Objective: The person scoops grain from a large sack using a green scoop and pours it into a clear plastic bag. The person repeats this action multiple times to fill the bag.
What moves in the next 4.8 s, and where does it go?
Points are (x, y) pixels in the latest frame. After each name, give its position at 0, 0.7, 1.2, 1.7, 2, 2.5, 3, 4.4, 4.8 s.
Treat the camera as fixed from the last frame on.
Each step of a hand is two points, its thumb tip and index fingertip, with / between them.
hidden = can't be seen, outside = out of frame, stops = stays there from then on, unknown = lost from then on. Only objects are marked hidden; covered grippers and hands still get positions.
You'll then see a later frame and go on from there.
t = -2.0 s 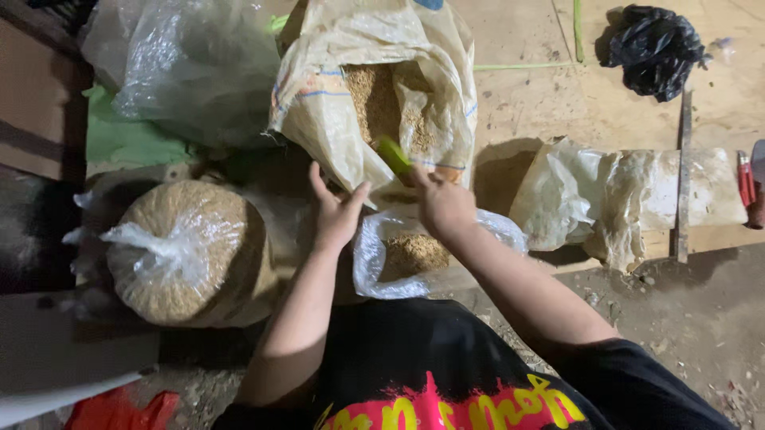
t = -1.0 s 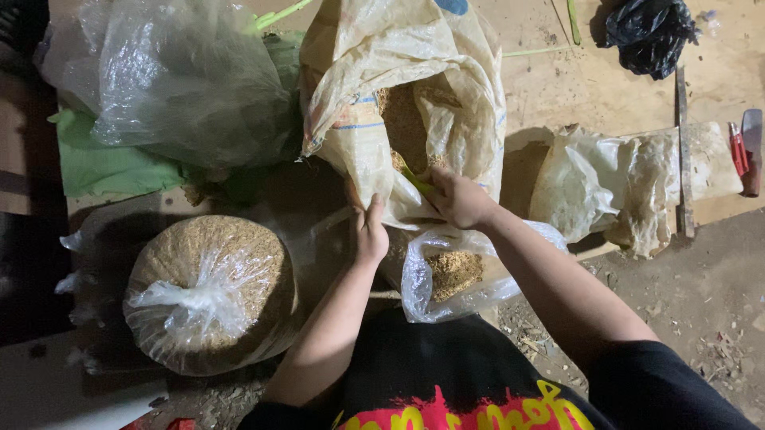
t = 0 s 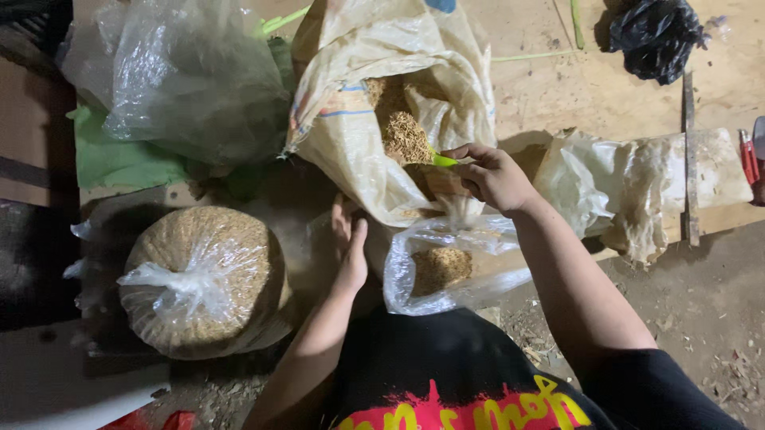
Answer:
green plastic scoop: (434, 156) (490, 231) (478, 253) (491, 241) (489, 211) (426, 188) (393, 151) (430, 131) (472, 166)
open clear plastic bag: (448, 265) (444, 270) (438, 263) (433, 266) (435, 265) (435, 262) (435, 262) (435, 262) (450, 255)
large woven grain sack: (394, 102) (394, 102) (394, 102) (394, 102) (394, 102) (389, 94) (390, 88) (382, 126) (382, 126)
left hand: (362, 223)/(339, 194) (393, 256)/(380, 250) (395, 276)/(390, 284) (388, 275)/(376, 278) (387, 251)/(352, 236) (382, 207)/(335, 184) (387, 217)/(387, 206) (399, 245)/(380, 224) (411, 239)/(386, 211)
right hand: (457, 167)/(448, 162) (532, 242)/(513, 230) (510, 270)/(493, 254) (533, 263)/(523, 240) (524, 229)/(508, 207) (452, 193)/(441, 185) (405, 157)/(403, 152) (458, 146)/(447, 136) (515, 178)/(496, 167)

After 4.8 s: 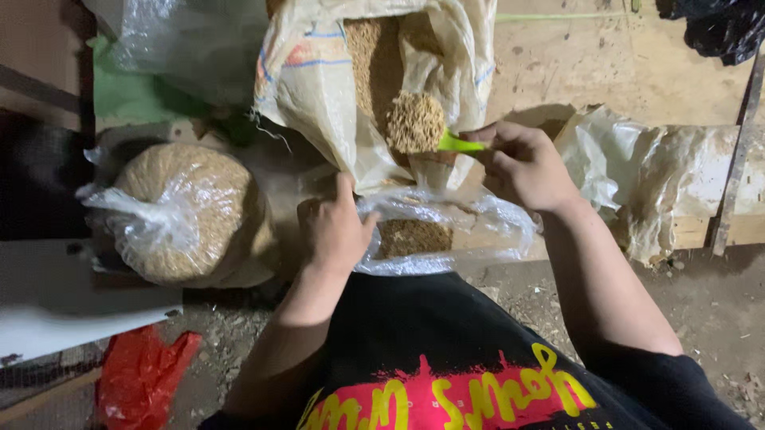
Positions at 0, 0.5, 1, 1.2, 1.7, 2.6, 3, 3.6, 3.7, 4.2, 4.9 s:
green plastic scoop: (445, 140) (453, 228) (440, 216) (507, 162) (517, 109) (601, 119) (587, 163) (547, 109) (545, 112) (555, 118) (398, 120)
open clear plastic bag: (430, 233) (401, 223) (404, 218) (413, 223) (420, 206) (428, 214) (432, 238) (421, 227) (424, 222) (430, 234) (412, 244)
large woven grain sack: (380, 72) (380, 72) (380, 72) (380, 72) (380, 72) (380, 72) (380, 72) (380, 72) (380, 72) (380, 72) (393, 50)
left hand: (377, 211)/(353, 179) (354, 183)/(345, 183) (360, 238)/(334, 227) (354, 241)/(351, 237) (334, 215)/(330, 211) (331, 212)/(328, 213) (343, 237)/(350, 235) (361, 258)/(316, 209) (356, 249)/(324, 204) (369, 219)/(357, 213) (392, 152)/(337, 133)
right hand: (491, 156)/(471, 143) (488, 236)/(469, 223) (485, 236)/(479, 219) (498, 228)/(530, 196) (521, 177)/(533, 149) (549, 176)/(556, 180) (525, 229)/(536, 223) (519, 183)/(527, 176) (520, 190)/(531, 189) (558, 183)/(564, 208) (417, 154)/(426, 136)

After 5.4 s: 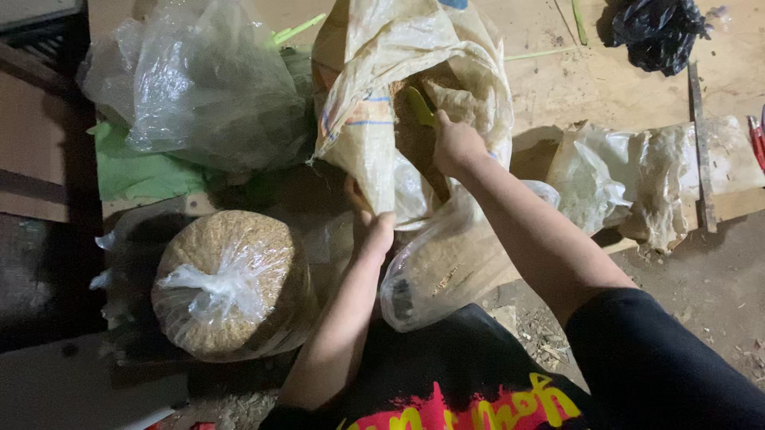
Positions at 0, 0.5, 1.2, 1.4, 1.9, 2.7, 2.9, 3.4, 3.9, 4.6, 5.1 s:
green plastic scoop: (422, 110) (406, 155) (420, 152) (439, 147) (492, 152) (517, 248) (512, 247) (562, 221) (479, 162) (403, 138) (406, 162)
open clear plastic bag: (452, 265) (452, 265) (452, 265) (452, 265) (481, 263) (482, 251) (483, 247) (478, 251) (465, 265) stops
large woven grain sack: (414, 102) (409, 100) (408, 120) (408, 120) (408, 120) (408, 120) (408, 120) (408, 120) (408, 120) (411, 93) (415, 101)
left hand: (390, 217)/(352, 178) (384, 212)/(355, 173) (399, 226)/(343, 193) (402, 259)/(376, 235) (452, 295)/(448, 240) (437, 236)/(458, 188) (439, 236)/(463, 190) (439, 240)/(451, 227) (405, 232)/(357, 206) (402, 211)/(364, 172) (406, 215)/(363, 181)
right hand: (450, 141)/(445, 115) (423, 171)/(418, 163) (443, 166)/(432, 163) (464, 159)/(454, 156) (523, 164)/(508, 159) (549, 245)/(534, 239) (548, 242)/(533, 241) (592, 243)/(587, 225) (508, 169)/(487, 163) (416, 150)/(418, 145) (419, 176)/(411, 172)

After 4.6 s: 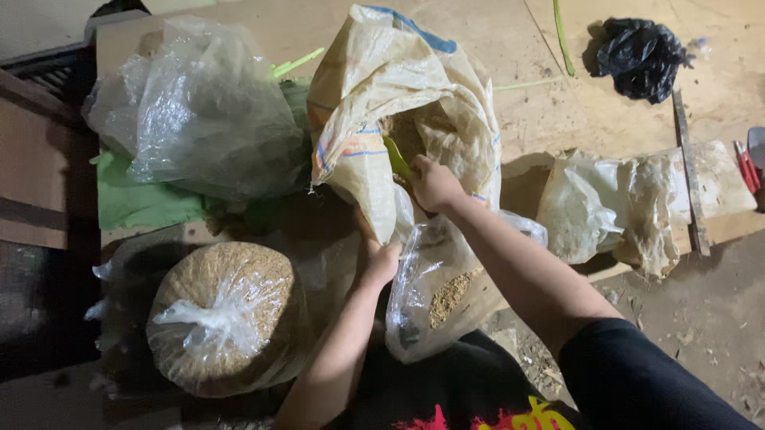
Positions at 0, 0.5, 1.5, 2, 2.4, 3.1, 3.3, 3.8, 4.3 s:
green plastic scoop: (398, 161) (401, 185) (481, 189) (509, 267) (509, 266) (419, 156) (411, 159) (394, 168) (414, 198)
open clear plastic bag: (452, 287) (452, 287) (473, 287) (478, 276) (475, 276) (469, 293) stops
large woven grain sack: (404, 119) (408, 127) (411, 152) (411, 152) (411, 152) (402, 126) (401, 122) (401, 126) (417, 130)
left hand: (398, 233)/(360, 196) (402, 237)/(359, 204) (418, 275)/(409, 273) (430, 250)/(422, 253) (411, 260)/(410, 267) (393, 224)/(339, 219) (389, 232)/(375, 219) (378, 223)/(376, 214) (392, 230)/(359, 202)
right hand: (410, 173)/(413, 168) (414, 199)/(407, 195) (526, 193)/(507, 192) (534, 268)/(516, 259) (562, 269)/(542, 258) (444, 175)/(439, 156) (435, 141)/(430, 118) (413, 182)/(400, 166) (428, 206)/(415, 197)

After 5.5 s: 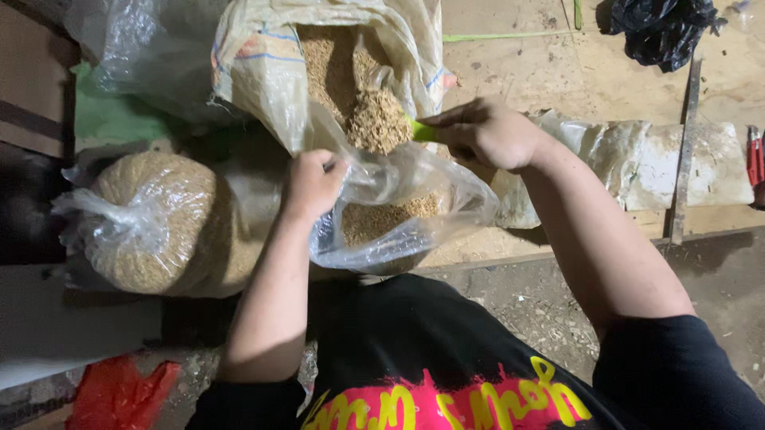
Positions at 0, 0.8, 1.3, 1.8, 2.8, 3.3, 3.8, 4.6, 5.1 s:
green plastic scoop: (411, 128) (420, 166) (376, 144) (356, 136) (331, 104) (390, 80) (419, 170) (442, 101) (359, 63)
open clear plastic bag: (400, 211) (386, 219) (384, 226) (384, 226) (384, 226) (404, 219) (397, 217) (401, 216) (386, 227)
large woven grain sack: (335, 57) (335, 57) (328, 55) (339, 42) (313, 36) (331, 57) (331, 57) (331, 57) (329, 44)
left hand: (344, 164)/(343, 171) (328, 170)/(322, 188) (334, 174)/(318, 172) (341, 190)/(335, 182) (333, 185)/(331, 174) (345, 203)/(341, 210) (333, 173)/(335, 185) (319, 174)/(307, 174) (320, 176)/(295, 166)
right hand: (450, 147)/(422, 138) (467, 185)/(450, 158) (399, 142)/(394, 143) (370, 140)/(368, 138) (345, 115)/(342, 105) (418, 93)/(403, 81) (460, 182)/(443, 174) (483, 136)/(478, 112) (388, 93)/(389, 83)

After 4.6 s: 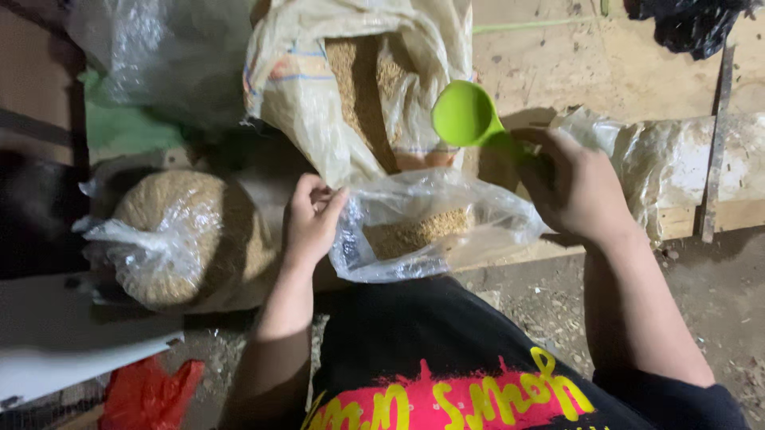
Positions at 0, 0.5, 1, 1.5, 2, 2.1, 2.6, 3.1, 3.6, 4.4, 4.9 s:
green plastic scoop: (478, 124) (381, 71) (367, 126) (379, 139) (401, 111) (405, 117) (447, 189) (438, 205) (466, 120) outside outside
open clear plastic bag: (424, 227) (409, 238) (409, 238) (409, 238) (409, 238) (409, 238) (417, 237) (433, 250) (437, 310) stops
large woven grain sack: (363, 72) (351, 55) (355, 55) (355, 58) (353, 68) (353, 68) (353, 68) (353, 68) (353, 68) (402, 79) (390, 89)
left hand: (344, 191)/(332, 189) (341, 187)/(314, 175) (336, 183)/(341, 168) (322, 191)/(312, 166) (306, 215)/(311, 213) (315, 204)/(316, 204) (354, 179)/(357, 178) (384, 189)/(360, 183) (303, 156)/(262, 120) (277, 22)/outside outside
right hand: (521, 162)/(516, 136) (412, 103)/(411, 91) (375, 133)/(371, 112) (393, 151)/(385, 145) (423, 121)/(419, 117) (426, 128)/(419, 122) (477, 189)/(455, 183) (466, 217)/(457, 203) (507, 175)/(515, 162) outside (454, 39)/(474, 12)

